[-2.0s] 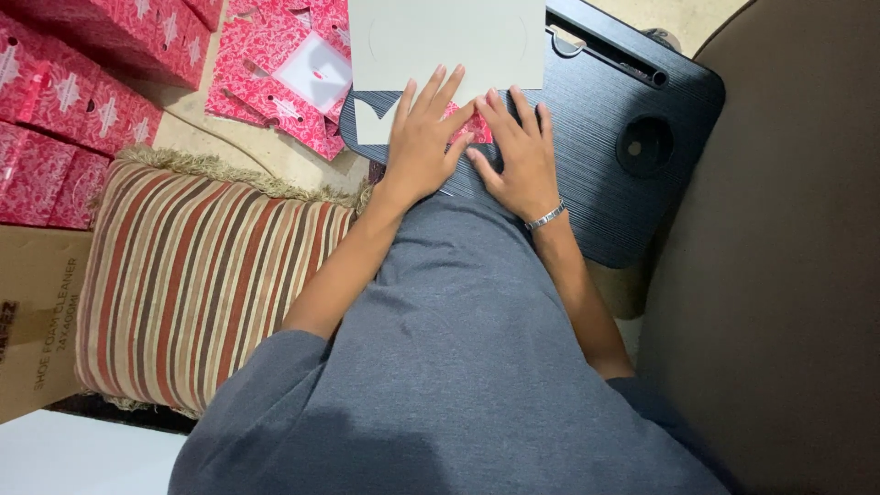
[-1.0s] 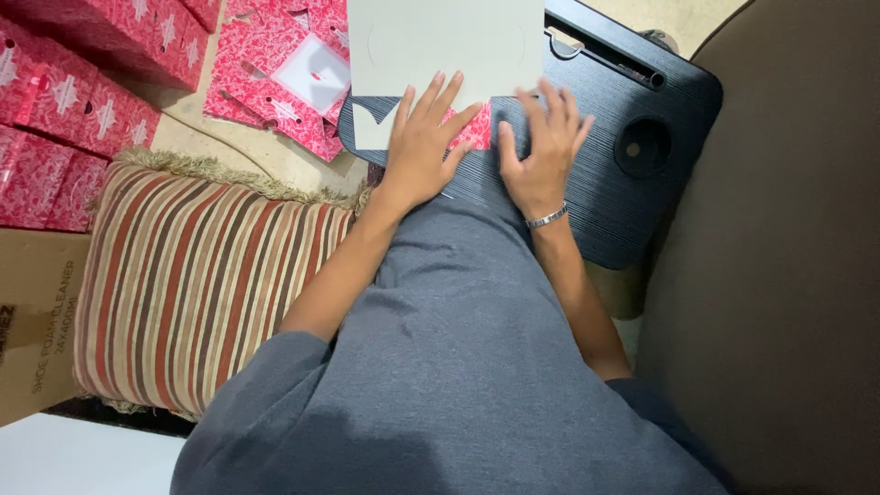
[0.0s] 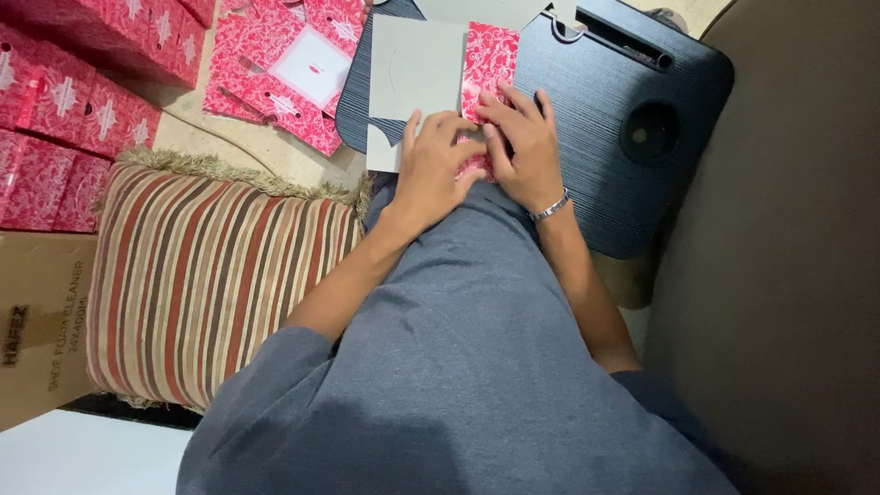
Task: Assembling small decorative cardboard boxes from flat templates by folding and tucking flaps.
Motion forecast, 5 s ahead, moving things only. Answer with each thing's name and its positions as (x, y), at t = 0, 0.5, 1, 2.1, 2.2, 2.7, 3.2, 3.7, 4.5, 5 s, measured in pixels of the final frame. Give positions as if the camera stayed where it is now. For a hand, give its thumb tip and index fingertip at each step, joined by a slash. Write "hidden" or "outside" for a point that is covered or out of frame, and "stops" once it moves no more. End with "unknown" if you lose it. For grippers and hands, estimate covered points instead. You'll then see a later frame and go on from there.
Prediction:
pink patterned cardboard box template: (447, 66) (443, 81) (439, 83) (438, 92) (439, 91) (441, 87) (449, 74) (452, 90) (458, 106) (477, 127)
left hand: (482, 173)/(485, 151) (488, 197)/(496, 80) (487, 199)/(494, 95) (488, 197)/(497, 97) (491, 199)/(497, 98) (485, 161)/(501, 98) (485, 117)/(504, 77) (484, 120)/(504, 91) (496, 151)/(519, 95) (491, 174)/(504, 113)
right hand: (487, 127)/(477, 110) (497, 126)/(488, 123) (481, 111)/(506, 56) (485, 187)/(489, 140) (487, 185)/(490, 141) (493, 201)/(498, 149) (484, 191)/(501, 135) (497, 185)/(493, 184) (509, 220)/(501, 225) (550, 153)/(595, 106)

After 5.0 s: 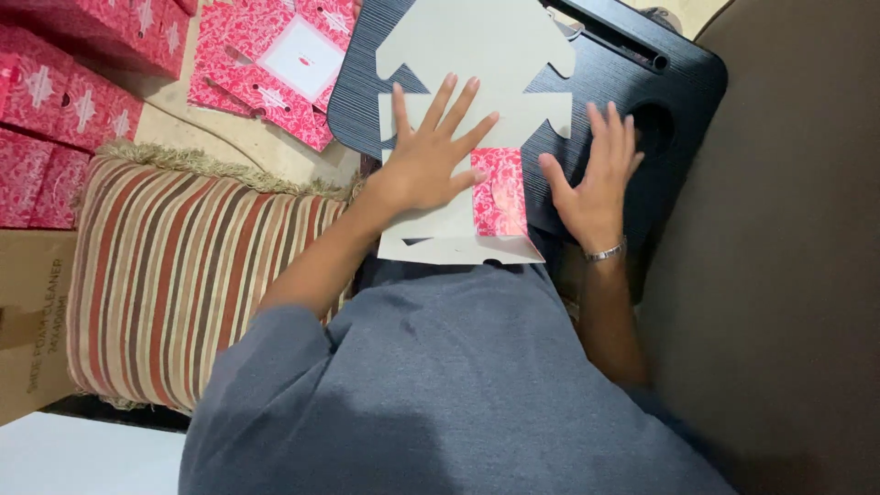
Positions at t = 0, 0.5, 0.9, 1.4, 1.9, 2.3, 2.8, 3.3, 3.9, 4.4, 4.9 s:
pink patterned cardboard box template: (470, 127) (473, 129) (462, 129) (461, 127) (461, 131) (462, 130) (462, 129) (465, 147) stops
left hand: (484, 174)/(498, 112) (486, 174)/(500, 130) (498, 173)/(480, 94) (489, 173)/(501, 104) (491, 174)/(500, 107) (490, 174)/(500, 105) (490, 173)/(501, 105) (483, 191)/(500, 138) (485, 203)/(499, 152) (477, 199)/(498, 152) (477, 199)/(497, 150)
right hand: (544, 154)/(590, 107) (542, 152)/(588, 106) (498, 165)/(496, 123) (502, 152)/(504, 116) (509, 140)/(518, 97) (537, 149)/(521, 113) (536, 162)/(512, 140) (531, 141)/(561, 96) (524, 144)/(547, 101) (518, 145)/(560, 86) (497, 153)/(579, 90)

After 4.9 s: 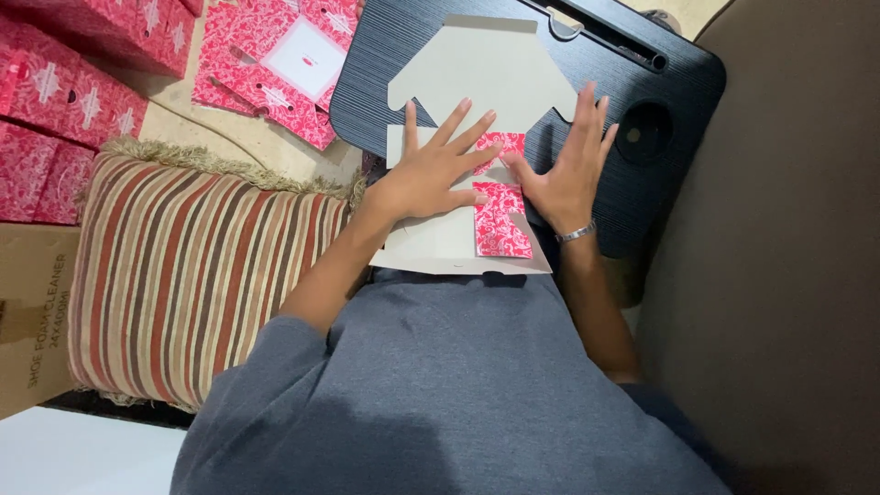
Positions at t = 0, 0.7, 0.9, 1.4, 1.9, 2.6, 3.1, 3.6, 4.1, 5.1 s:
pink patterned cardboard box template: (472, 148) (470, 152) (471, 154) (470, 157) (468, 155) (467, 154) (467, 151) (467, 152) (469, 140) (480, 53)
left hand: (483, 197)/(502, 149) (483, 202)/(503, 146) (481, 199)/(504, 130) (513, 166)/(527, 93) (495, 162)/(515, 95) (495, 161)/(513, 93) (495, 161)/(509, 92) (494, 161)/(510, 93) (504, 128)/(505, 59) unknown
right hand: (502, 152)/(585, 90) (498, 151)/(519, 96) (496, 151)/(514, 100) (498, 157)/(503, 124) (524, 142)/(515, 135) (531, 93)/(518, 79) (528, 71)/(516, 56) (527, 134)/(514, 126) (530, 132)/(515, 121) (505, 151)/(517, 98)

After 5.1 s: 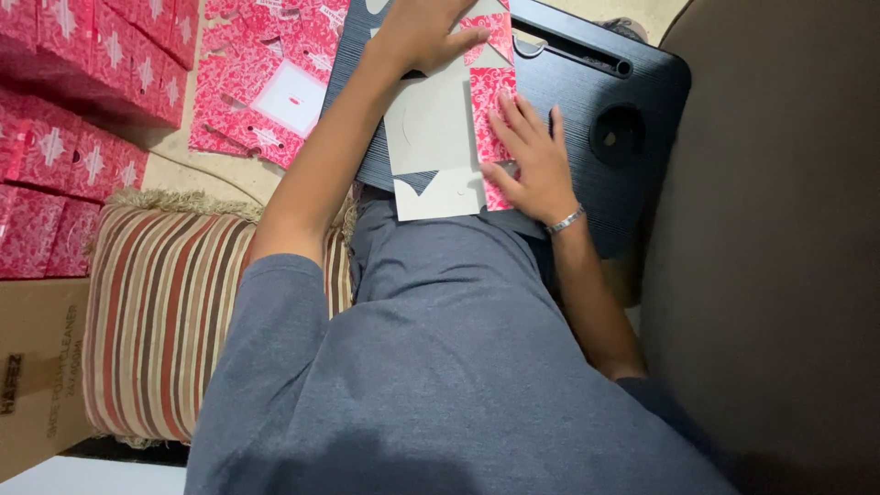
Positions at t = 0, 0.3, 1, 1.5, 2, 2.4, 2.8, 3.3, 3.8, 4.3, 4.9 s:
right hand: (481, 165)/(488, 113) (468, 159)/(482, 108) (472, 152)/(487, 106) (469, 158)/(483, 112) (461, 170)/(473, 116) stops

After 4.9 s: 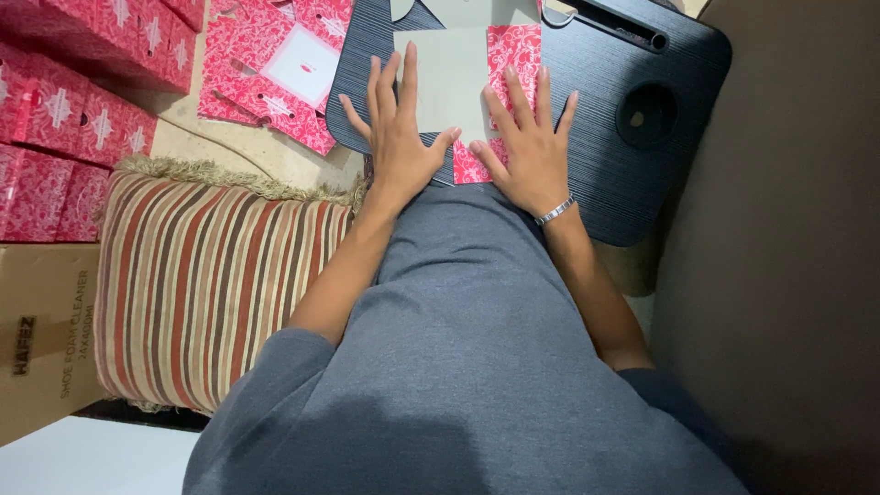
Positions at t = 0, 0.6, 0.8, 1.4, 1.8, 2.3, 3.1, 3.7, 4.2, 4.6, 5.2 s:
pink patterned cardboard box template: (467, 58) (466, 57) (461, 57) (463, 56) (459, 56) (455, 60) (484, 58) (485, 60) (486, 55) stops
left hand: (459, 131)/(410, 51) (454, 119)/(409, 49) (448, 104)/(407, 37) (451, 50)/(429, 19) (431, 34)/(416, 48) (429, 34)/(411, 48) (470, 125)/(477, 95) (489, 201)/(466, 141) (485, 179)/(460, 126) (484, 119)/(454, 66) (484, 102)/(454, 44)
right hand: (471, 143)/(486, 86) (472, 143)/(484, 88) (471, 148)/(479, 97) (473, 147)/(480, 100) (471, 146)/(479, 100) (471, 149)/(476, 102) (466, 144)/(514, 72) (473, 145)/(481, 93) stops

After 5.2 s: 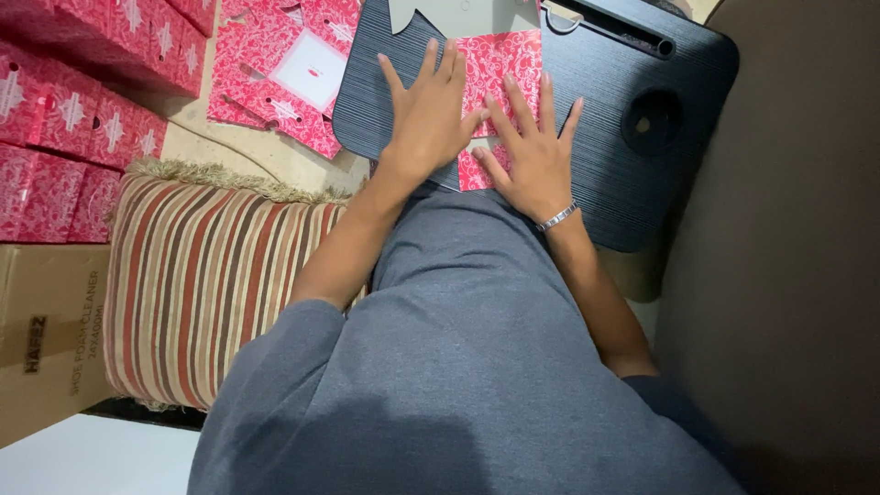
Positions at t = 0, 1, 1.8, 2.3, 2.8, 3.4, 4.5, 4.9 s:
left hand: (487, 106)/(458, 49) (496, 192)/(467, 138) (467, 83)/(402, 12) (428, 33)/outside (471, 58)/outside (467, 60)/(474, 22) (464, 26)/outside (461, 75)/(461, 36)
right hand: (474, 149)/(485, 97) (477, 149)/(487, 95) (474, 150)/(485, 95) (473, 156)/(482, 111) (469, 106)/(483, 74) (456, 96)/(479, 2) (458, 91)/(482, 7) (459, 94)/(481, 10)

